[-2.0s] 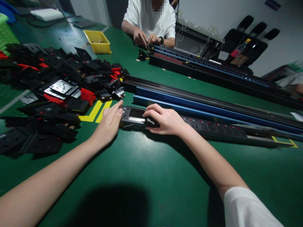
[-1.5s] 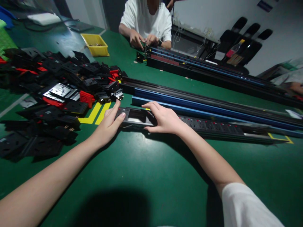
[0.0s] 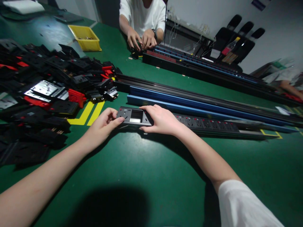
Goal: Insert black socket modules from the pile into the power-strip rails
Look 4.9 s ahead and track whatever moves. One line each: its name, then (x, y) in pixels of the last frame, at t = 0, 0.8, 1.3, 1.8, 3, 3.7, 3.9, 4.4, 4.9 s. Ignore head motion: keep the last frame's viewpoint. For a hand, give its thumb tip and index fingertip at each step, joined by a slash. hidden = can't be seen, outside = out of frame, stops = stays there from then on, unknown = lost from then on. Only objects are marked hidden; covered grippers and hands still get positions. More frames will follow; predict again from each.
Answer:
black socket module: (125, 115) (135, 117) (137, 119) hidden hidden hidden hidden hidden hidden
left hand: (125, 118)/(116, 119) (125, 119)/(128, 116) (117, 112)/(117, 110) (113, 111)/(112, 107) (115, 113)/(114, 108) (105, 106)/(100, 103) (95, 105)/(85, 101) (77, 106)/(74, 103) (91, 108)/(98, 110)
right hand: (142, 129)/(139, 109) (142, 129)/(134, 106) (142, 128)/(129, 112) (143, 128)/(126, 115) (141, 128)/(142, 120) (141, 129)/(144, 123) stops

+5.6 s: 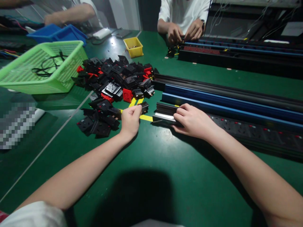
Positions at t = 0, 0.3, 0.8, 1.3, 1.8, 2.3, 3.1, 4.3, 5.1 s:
black socket module: (143, 108) (144, 108) (147, 108) (148, 102) (150, 109) (148, 109) (149, 108) (155, 109) (169, 112)
left hand: (140, 105)/(136, 118) (142, 104)/(138, 102) (154, 113)/(144, 104) (153, 110)/(144, 98) (151, 116)/(148, 100) (148, 116)/(148, 101) (150, 115)/(150, 100) (154, 115)/(153, 100) (155, 115)/(155, 103)
right hand: (174, 125)/(177, 121) (174, 125)/(177, 121) (173, 124)/(177, 121) (173, 124)/(176, 121) (173, 124)/(176, 121) (174, 124)/(176, 121) (174, 125)/(177, 121) (175, 125)/(171, 104) (175, 124)/(170, 103)

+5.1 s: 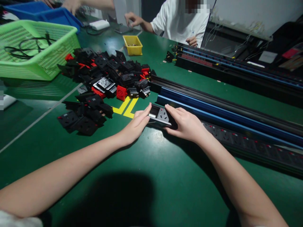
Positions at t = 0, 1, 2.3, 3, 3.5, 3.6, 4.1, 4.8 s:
black socket module: (163, 115) (168, 117) (169, 120) (170, 119) stops
left hand: (149, 117)/(150, 104) (150, 116)/(151, 109) (150, 116)/(150, 109) (150, 121)/(152, 115) (146, 120)/(147, 116) (144, 119)/(145, 114) (143, 119)/(141, 108) (145, 120)/(145, 111)
right hand: (168, 128)/(165, 107) (167, 128)/(162, 106) (167, 127)/(166, 118) stops

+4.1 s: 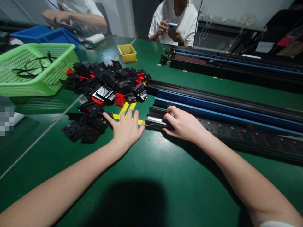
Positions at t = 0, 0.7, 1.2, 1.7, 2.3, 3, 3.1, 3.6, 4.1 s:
black socket module: hidden (118, 111) (124, 111) (130, 110) (134, 111) (135, 110) (135, 110) (135, 108) (138, 107)
left hand: (142, 122)/(139, 111) (144, 123)/(143, 114) (139, 119)/(142, 108) (139, 115)/(132, 103) (142, 117)/(132, 104) unknown
right hand: (165, 128)/(166, 120) (165, 128)/(166, 120) (165, 128)/(167, 120) (165, 128)/(166, 121) (164, 128)/(166, 120) (164, 128)/(166, 120) (164, 129)/(166, 120) (168, 129)/(167, 114) (169, 133)/(169, 117)

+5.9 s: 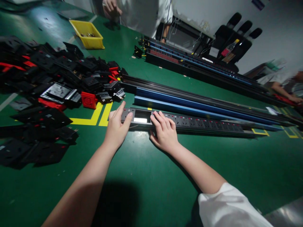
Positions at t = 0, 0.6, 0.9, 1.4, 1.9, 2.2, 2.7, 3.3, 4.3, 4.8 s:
black socket module: (128, 115) (134, 117) (134, 116) (146, 118) (146, 118) (146, 118) (144, 117) (154, 118) stops
black socket module: (49, 154) (49, 154) (49, 154) (49, 154) (49, 154) (49, 154) (49, 154) (49, 154) (49, 154) (83, 141)
left hand: (132, 114)/(127, 102) (136, 118)/(129, 105) (136, 119)/(128, 111) (137, 118)/(142, 112) (144, 122)/(142, 113) (138, 116)/(141, 112) unknown
right hand: (152, 132)/(151, 115) (152, 132)/(151, 115) (152, 132)/(151, 116) (152, 132)/(151, 117) (152, 132)/(151, 117) (152, 133)/(150, 116) (149, 137)/(145, 120) (154, 133)/(153, 120) (153, 134)/(150, 118) (153, 134)/(150, 118)

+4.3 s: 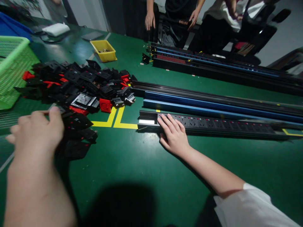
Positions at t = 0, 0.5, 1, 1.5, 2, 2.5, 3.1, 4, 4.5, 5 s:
black socket module: hidden (102, 126) (122, 122) (122, 122) (122, 115) (135, 114) (127, 112) (135, 116) (135, 117) (140, 119)
black socket module: (77, 149) (101, 141) (117, 137) stops

